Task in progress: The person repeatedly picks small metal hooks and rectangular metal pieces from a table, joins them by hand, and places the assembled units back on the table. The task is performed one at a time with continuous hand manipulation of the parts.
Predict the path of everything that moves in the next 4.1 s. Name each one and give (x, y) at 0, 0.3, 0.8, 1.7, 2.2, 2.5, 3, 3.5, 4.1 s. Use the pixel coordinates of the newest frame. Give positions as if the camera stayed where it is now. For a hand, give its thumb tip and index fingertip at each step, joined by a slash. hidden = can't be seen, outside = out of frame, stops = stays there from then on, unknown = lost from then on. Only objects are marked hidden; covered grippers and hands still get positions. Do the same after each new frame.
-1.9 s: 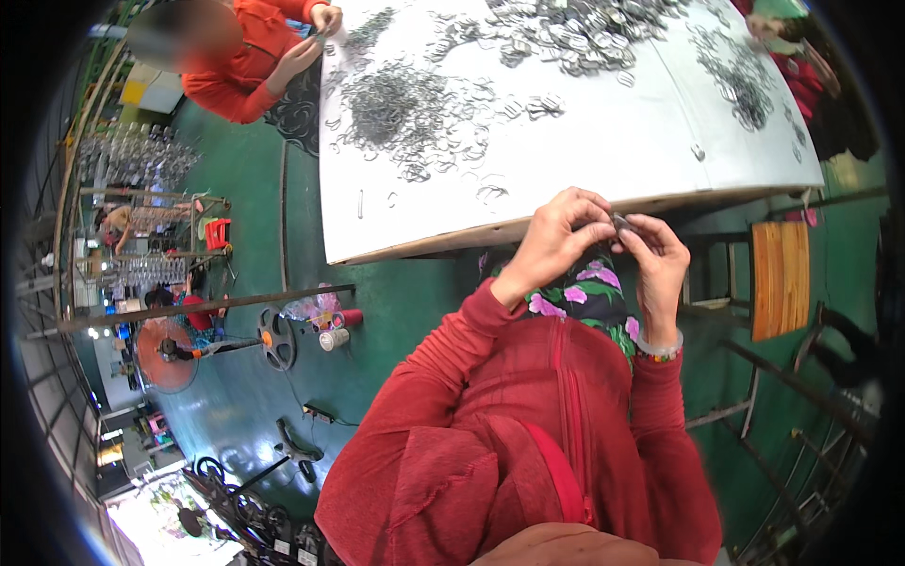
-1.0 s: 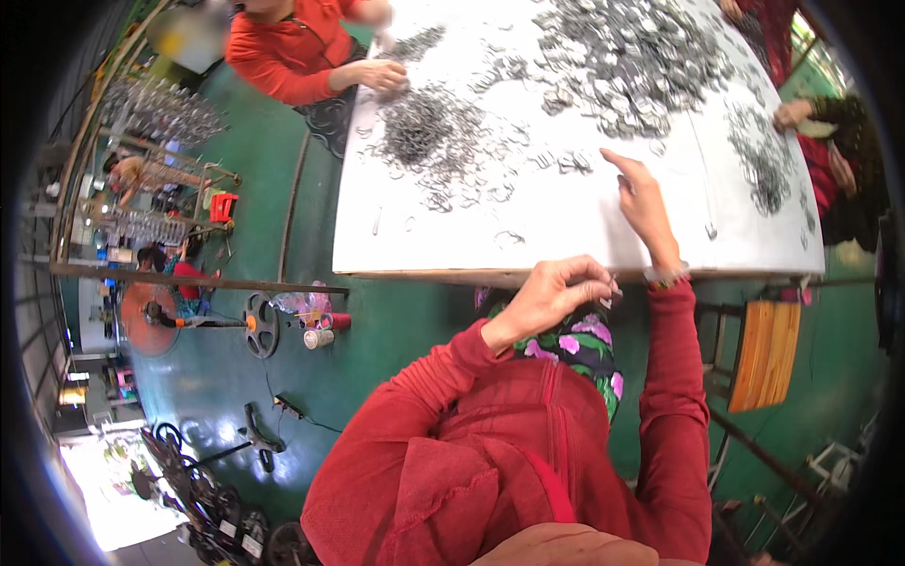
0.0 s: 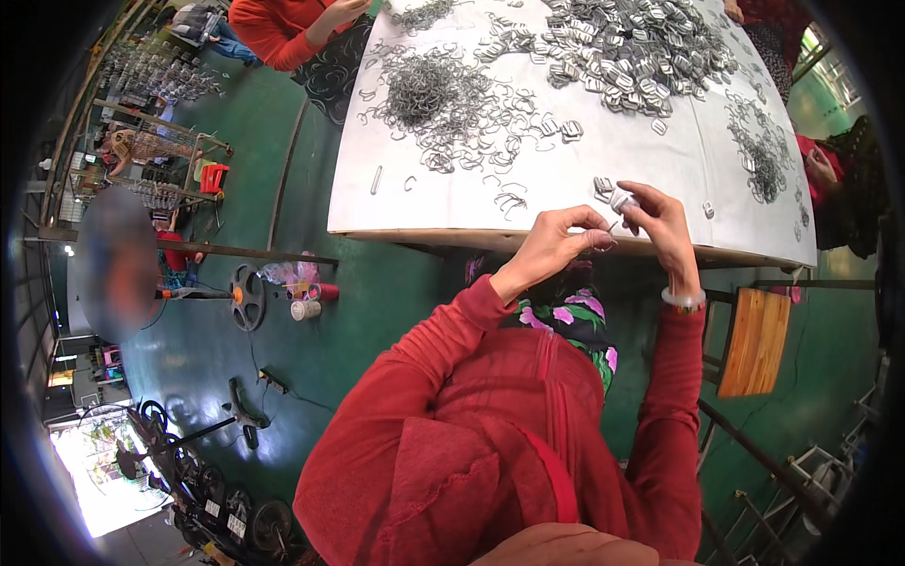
bunch of joined metal hooks and buckles: (604, 242) (611, 248) (613, 250) (602, 257) (623, 260) (617, 253) (612, 246) (617, 237) (608, 263)
rectangular metal buckle: (622, 202) (631, 225) hidden hidden hidden hidden hidden hidden hidden
rectangular metal buckle: (604, 185) (604, 185) (604, 185) (604, 185) (604, 185) (604, 185) (605, 185) (630, 221) hidden
left hand: (605, 240)/(608, 235) (619, 244)/(616, 240) (505, 116)/(497, 115) (573, 213)/(579, 211) (618, 249)/(617, 244) (615, 240)/(616, 235) (599, 245)/(604, 241) (612, 238)/(615, 232) (497, 117)/(494, 116)
right hand: (628, 208)/(622, 190) (636, 234)/(637, 215) (625, 257)/(626, 245) (612, 255)/(611, 239) (630, 264)/(636, 248) (619, 258)/(627, 241) (613, 184)/(606, 170) (641, 228)/(641, 206) (626, 273)/(630, 258)

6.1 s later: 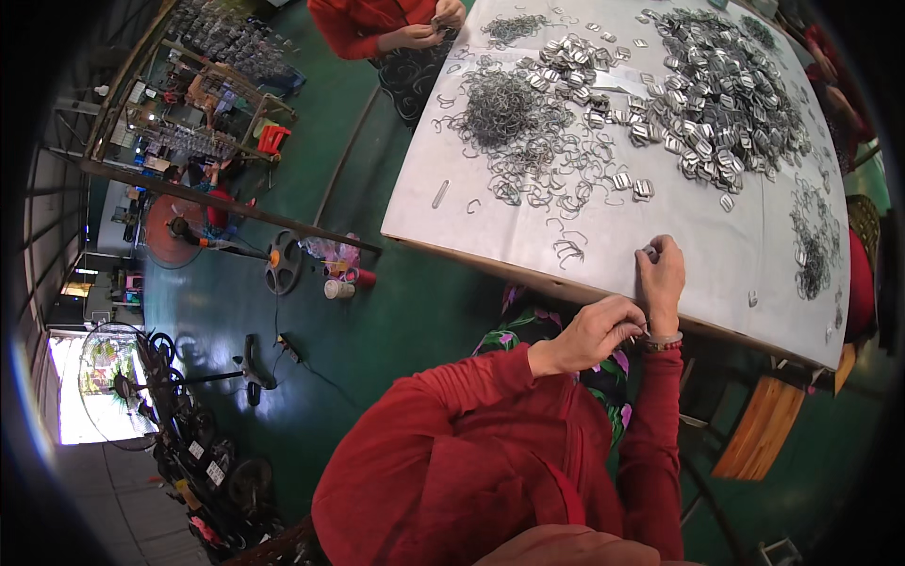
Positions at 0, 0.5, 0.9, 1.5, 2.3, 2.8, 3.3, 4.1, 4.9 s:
bunch of joined metal hooks and buckles: (638, 334) (653, 320) (633, 313) (640, 318) (621, 330) (618, 340) (629, 326) (619, 327) (634, 329)
rectangular metal buckle: (651, 252) (662, 309) hidden hidden hidden hidden hidden hidden hidden
left hand: (635, 326)/(637, 321) (647, 323)/(649, 316) (624, 301)/(629, 287) (576, 146)/(571, 145) (626, 215)/(626, 219) (537, 186)/(534, 166) (541, 133)/(539, 133) (543, 97)/(542, 88) (536, 81)/(535, 77)
right hand: (642, 251)/(655, 247) (667, 316)/(676, 298) (658, 322)/(664, 309) (654, 326)/(660, 313) (640, 340)/(646, 327) (647, 345)/(652, 333) (647, 337)/(652, 328) (640, 342)/(644, 331) (652, 349)/(658, 338)

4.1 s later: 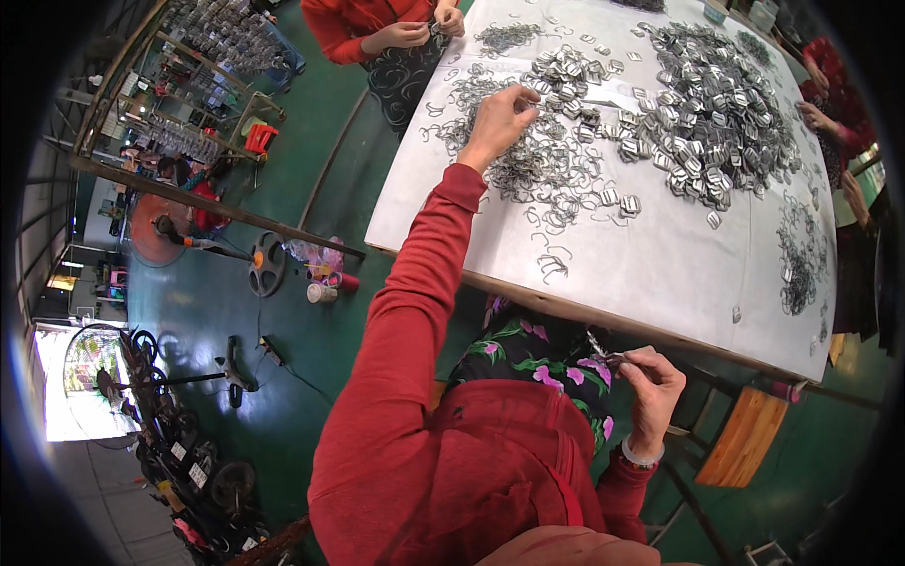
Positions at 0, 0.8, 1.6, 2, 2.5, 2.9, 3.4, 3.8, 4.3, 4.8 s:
bunch of joined metal hooks and buckles: (602, 351) (617, 354) (611, 363) (594, 374) (598, 359) (610, 351) (623, 355) (643, 363) (654, 353) (632, 353)
left hand: (536, 115)/(536, 106) (530, 98)/(530, 93) (532, 139)/(530, 140) (560, 251)/(560, 247) (484, 193)/(481, 191) (483, 175)/(479, 172) (588, 274)/(591, 275) (636, 362)/(639, 356) (648, 349)/(651, 342) (627, 357)/(627, 349)
right hand: (623, 366)/(627, 356) (635, 374)/(641, 363) (633, 380)/(640, 370) (621, 387)/(628, 377) (627, 376)/(634, 364) (629, 370)/(635, 361) (633, 361)/(638, 349) (644, 367)/(654, 357) (649, 363)/(658, 353) (633, 212)/(626, 192)

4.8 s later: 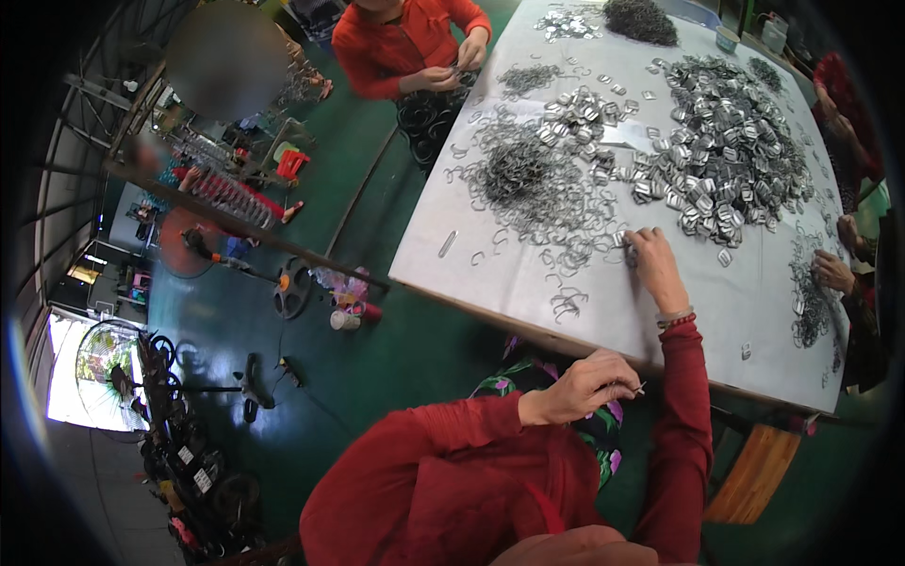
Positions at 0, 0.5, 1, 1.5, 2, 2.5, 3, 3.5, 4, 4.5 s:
bunch of joined metal hooks and buckles: (635, 389) (634, 390) (643, 384) (620, 377) (628, 386) (626, 393) (626, 387) (645, 391) (637, 390) (646, 395)
rectangular metal buckle: (631, 252) (680, 279) (657, 372) hidden hidden hidden hidden hidden hidden hidden
rectangular metal buckle: hidden (681, 268) (679, 287) stops
left hand: (630, 393)/(631, 385) (629, 391)/(632, 385) (634, 394)/(634, 385) (515, 242)/(514, 238) (492, 204)/(487, 200) (585, 299)/(584, 287) (550, 239)/(551, 235) (546, 236)/(545, 235) (582, 234)/(585, 231) (653, 387)/(654, 380)
right hand: (644, 252)/(638, 232) (683, 282)/(691, 255) (660, 382)/(670, 369) (650, 386)/(659, 373) (657, 394)/(666, 380) (654, 400)/(663, 388) (656, 398)/(666, 386) (660, 402)/(669, 391) (652, 397)/(659, 387) (659, 397)/(668, 385)

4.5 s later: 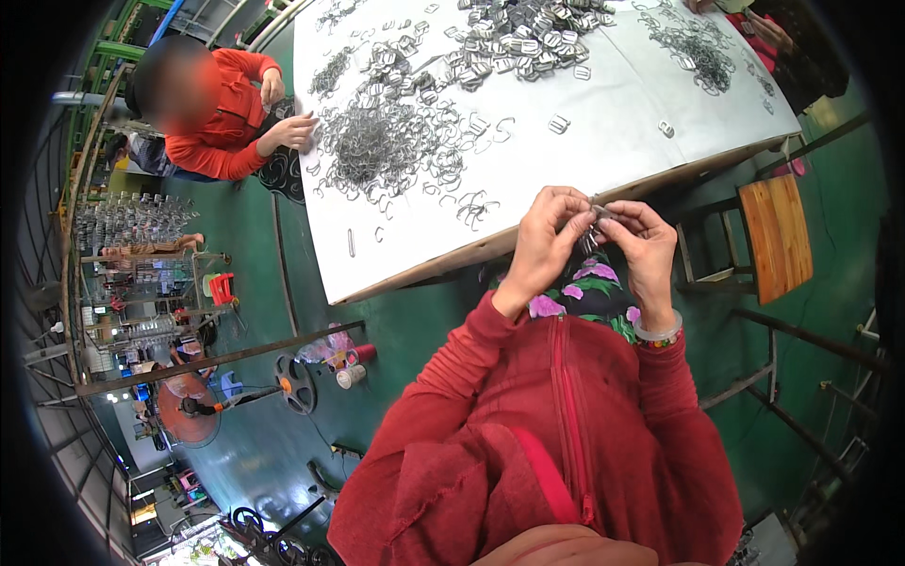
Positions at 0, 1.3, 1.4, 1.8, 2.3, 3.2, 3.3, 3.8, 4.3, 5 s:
bunch of joined metal hooks and buckles: (591, 229) (579, 216) (577, 216) (570, 219) (580, 219) (595, 215) (600, 218) (590, 207) (586, 212) (565, 231)
rectangular metal buckle: (559, 125) (585, 197) (582, 196) hidden hidden hidden hidden hidden hidden hidden
rectangular metal buckle: (581, 72) (581, 72) (581, 72) (581, 72) (581, 72) (581, 72) (581, 72) (590, 139) (594, 194) hidden
left hand: (589, 217)/(586, 210) (577, 222)/(576, 212) (573, 221)/(570, 206) (495, 125)/(493, 124) (541, 185)/(544, 182) (589, 219)/(590, 213) (589, 221)/(592, 215) (582, 213)/(582, 206) (578, 219)/(575, 209) (432, 145)/(428, 141)
right hand: (605, 222)/(605, 206) (595, 201)/(590, 184) (594, 202)/(589, 186) (586, 222)/(584, 207) (590, 221)/(587, 206) (626, 118)/(618, 108) (603, 83)/(601, 71) (596, 139)/(590, 126) (604, 200)/(601, 177) (588, 225)/(583, 207)

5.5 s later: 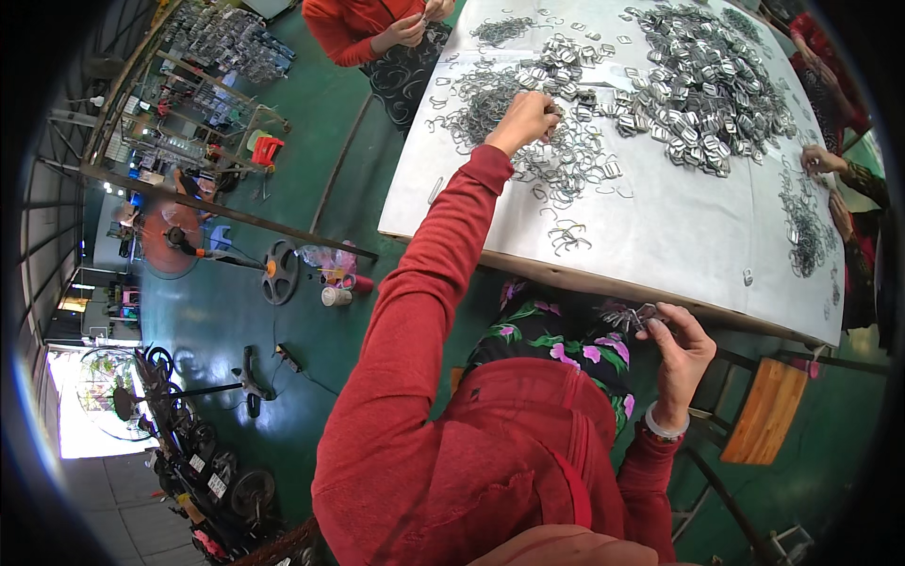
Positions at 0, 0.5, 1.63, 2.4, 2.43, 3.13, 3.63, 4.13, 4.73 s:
bunch of joined metal hooks and buckles: (628, 317) (626, 317) (635, 322) (648, 314) (648, 310) (650, 309) (647, 302) (622, 312) (625, 314)
rectangular metal buckle: hidden hidden hidden (727, 163) (727, 163) (688, 265) (659, 289) hidden hidden
left hand: (555, 120)/(553, 120) (528, 154)/(519, 142) (589, 185)/(591, 187) (643, 312)/(648, 311) (642, 312)/(648, 310) (640, 306)/(646, 304) (638, 310)/(644, 294) (536, 114)/(535, 113) (536, 116)/(537, 111)
right hand: (651, 323)/(658, 304) (654, 333)/(661, 315) (655, 327)/(665, 305) (730, 185)/(725, 185) (728, 162)/(725, 163) (683, 271)/(692, 255) (664, 302)/(670, 283) (644, 320)/(644, 305) (641, 324)/(641, 307)

